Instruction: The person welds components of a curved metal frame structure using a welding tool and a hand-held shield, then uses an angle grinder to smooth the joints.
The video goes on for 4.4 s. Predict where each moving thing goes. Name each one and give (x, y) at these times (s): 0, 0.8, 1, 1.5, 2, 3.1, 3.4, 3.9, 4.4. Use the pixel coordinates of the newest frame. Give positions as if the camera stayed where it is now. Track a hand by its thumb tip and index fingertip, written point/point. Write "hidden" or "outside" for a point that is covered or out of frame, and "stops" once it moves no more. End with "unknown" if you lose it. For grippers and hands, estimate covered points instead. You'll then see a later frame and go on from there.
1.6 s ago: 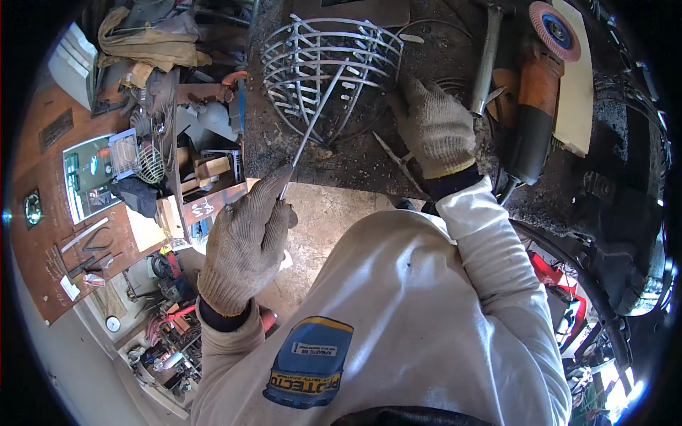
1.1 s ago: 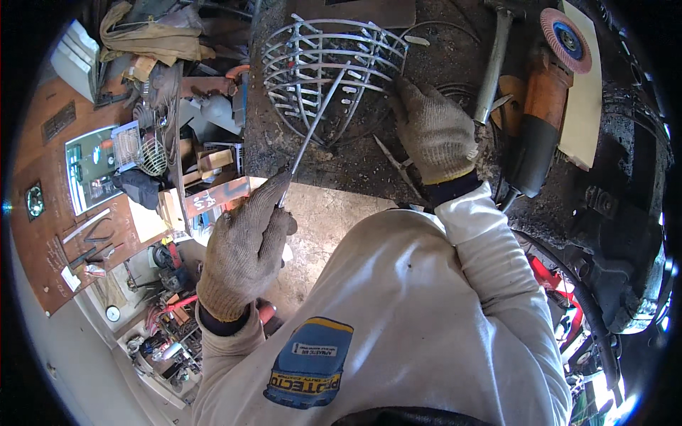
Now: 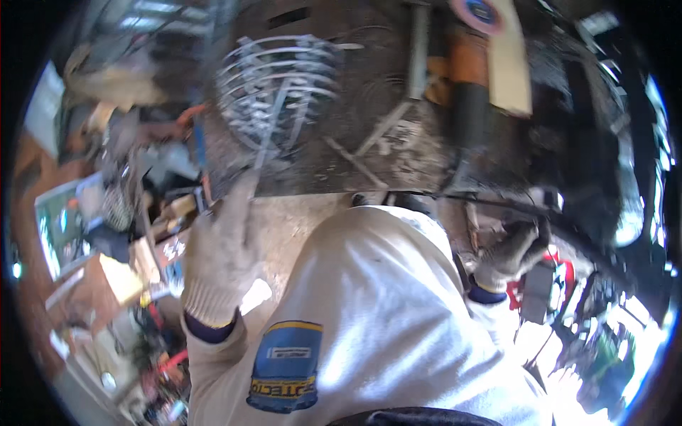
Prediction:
thin metal rod: (267, 136) (262, 146) (262, 145) (260, 150) (259, 155) (265, 149) stops
welding electrode holder: (591, 248) (599, 266) (606, 261) (628, 317) (621, 81) (413, 80) (411, 80) (439, 86) (421, 85)
left hand: (244, 223)/(244, 198) (244, 204)/(246, 179) (246, 206)/(242, 176) (251, 206)/(247, 174) (256, 215)/(256, 185) (258, 221)/(251, 182) (251, 221)/(250, 184) (258, 223)/(252, 184) (254, 219)/(249, 181)
right hand: (529, 226)/(539, 216) (564, 213)/(565, 217) (565, 211)/(568, 220) (591, 227)/(606, 236) (557, 118)/(575, 89) (467, 141)/(453, 126) (469, 140)/(453, 127) (490, 140)/(474, 142) (479, 139)/(463, 127)

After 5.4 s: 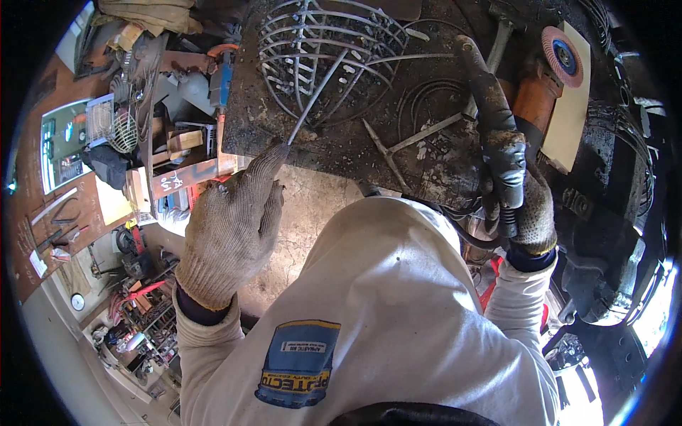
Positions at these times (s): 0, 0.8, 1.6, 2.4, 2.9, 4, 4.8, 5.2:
welding electrode holder: (498, 119) (496, 120) (503, 128) (494, 128) hidden hidden (500, 131) (480, 130)
left hand: (273, 194)/(275, 147) (270, 182)/(282, 148) (263, 204)/(271, 170) (273, 186)/(284, 148) (243, 192)/(258, 177) (250, 206)/(251, 182) (246, 194)/(266, 174) (259, 195)/(265, 170)
right hand: (504, 173)/(496, 143) (510, 176)/(487, 150) (498, 186)/(494, 166) (500, 180)/(490, 156) (532, 177)/(528, 173) (490, 189)/(483, 148) (496, 184)/(482, 159) (475, 191)/(472, 159)

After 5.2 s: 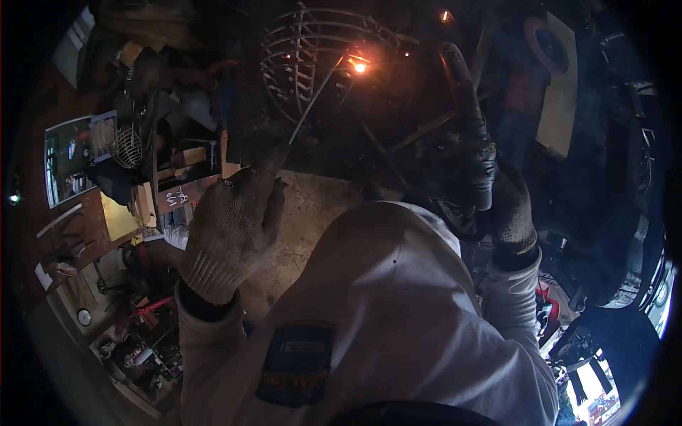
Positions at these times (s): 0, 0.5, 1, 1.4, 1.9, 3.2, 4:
thin metal rod: (303, 118) (303, 119) (301, 119) (299, 119) (295, 123) (325, 134) (352, 130)
welding electrode holder: (473, 124) (468, 124) (494, 127) (518, 130) (508, 141) (509, 160) (498, 136)
left hand: (264, 197)/(269, 173) (274, 190)/(279, 147) (271, 195)/(278, 163) (260, 193)/(269, 176) (260, 192)/(262, 171) (283, 191)/(291, 165) (324, 190)/(337, 141)
right hand: (473, 183)/(468, 153) (479, 168)/(472, 144) (484, 164)/(453, 144) (514, 184)/(498, 158) (500, 191)/(489, 163) (503, 205)/(493, 177) (505, 183)/(490, 152)

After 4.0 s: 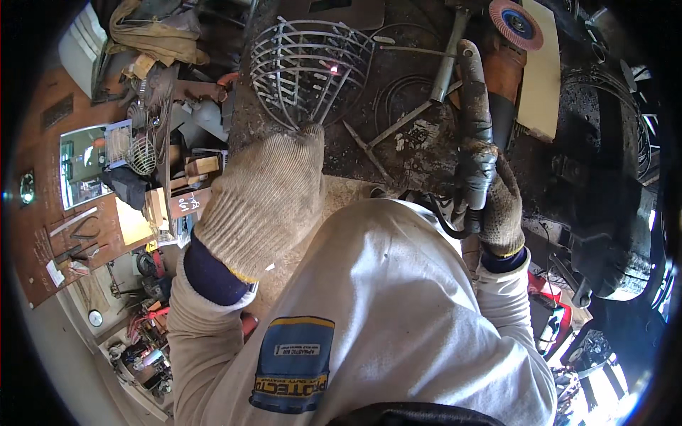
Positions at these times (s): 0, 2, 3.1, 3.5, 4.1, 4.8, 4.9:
thin metal rod: (322, 121) (337, 127) (336, 133) (320, 161) (347, 186) (266, 171) (262, 170)
welding electrode holder: (476, 121) (482, 123) (485, 130) (485, 137) (434, 175) (241, 180) (237, 183)
left hand: (299, 177)/(308, 132) (320, 194)/(328, 158) (338, 163)/(337, 124) (326, 171)/(338, 152) (302, 232)/(313, 209) (305, 236)/(298, 207) (299, 242)/(297, 219)
right hand: (487, 167)/(472, 140) (487, 166)/(475, 149) (486, 176)/(476, 152) (478, 188)/(468, 165) (411, 231)/(418, 187) (269, 228)/(282, 193) (277, 212)/(290, 188)

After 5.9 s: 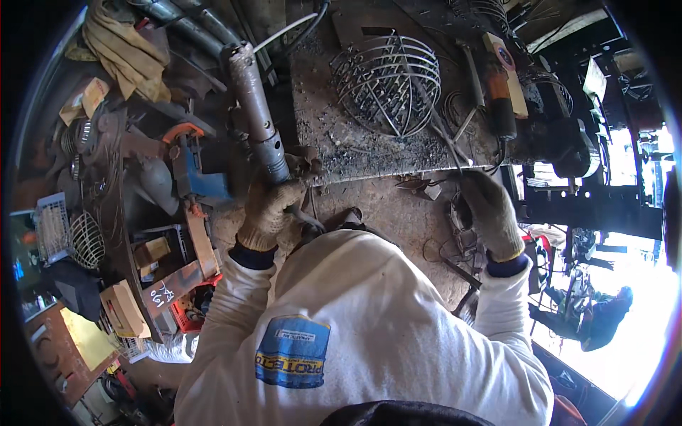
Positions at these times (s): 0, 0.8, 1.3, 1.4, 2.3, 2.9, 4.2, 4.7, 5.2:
thin metal rod: (444, 134) (420, 104) (406, 111) (407, 111) (402, 121) (400, 125) stops
welding electrode holder: (258, 115) (351, 80) (363, 85) (365, 87) (357, 81) (340, 77) (300, 90) (322, 95) (315, 83)
left hand: (299, 184)/(299, 164) (345, 142)/(361, 104) (347, 147)/(355, 126) (348, 148)/(358, 127) (350, 134)/(352, 124) (338, 139)/(352, 113) (319, 156)/(329, 137) (326, 163)/(339, 141) (326, 157)/(337, 134)
right hand: (464, 185)/(453, 176) (477, 162)/(466, 144) (441, 160)/(432, 140) (444, 165)/(432, 138) (420, 183)/(419, 151) (412, 189)/(415, 159) (414, 191)/(416, 160) (411, 191)/(413, 157) (416, 198)/(418, 160)

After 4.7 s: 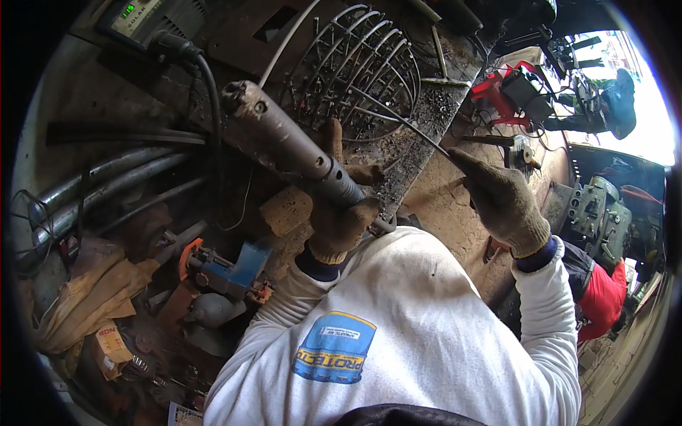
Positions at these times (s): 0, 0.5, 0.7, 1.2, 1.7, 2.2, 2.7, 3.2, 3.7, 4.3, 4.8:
thin metal rod: (407, 125) (409, 125) (447, 130) hidden hidden hidden hidden hidden hidden hidden hidden
welding electrode holder: (296, 146) (280, 145) (273, 161) (265, 179) (304, 213) (290, 197) (309, 178) (313, 154) (295, 143) (287, 153) (283, 163)
metal-handled hammer: (423, 10) (423, 10) (423, 10) (423, 10) (423, 10) outside (509, 99) (414, 117) (369, 116) (353, 111) (486, 63)
left hand: (369, 203)/(360, 174) (368, 202)/(354, 171) (355, 201)/(338, 171) (359, 206)/(339, 177) (394, 214)/(361, 184) (382, 208)/(343, 174) (394, 218)/(366, 164) (398, 208)/(355, 145) (373, 185)/(367, 160) (374, 183)/(371, 176) (375, 197)/(364, 173)
right hand: (472, 182)/(453, 150) (484, 190)/(462, 153) (525, 195)/(506, 165) (444, 34)/(436, 24) (393, 1)/outside outside (495, 39)/(476, 19) (458, 111)/(435, 84) (434, 90)/(408, 69) (426, 87)/(402, 65) outside

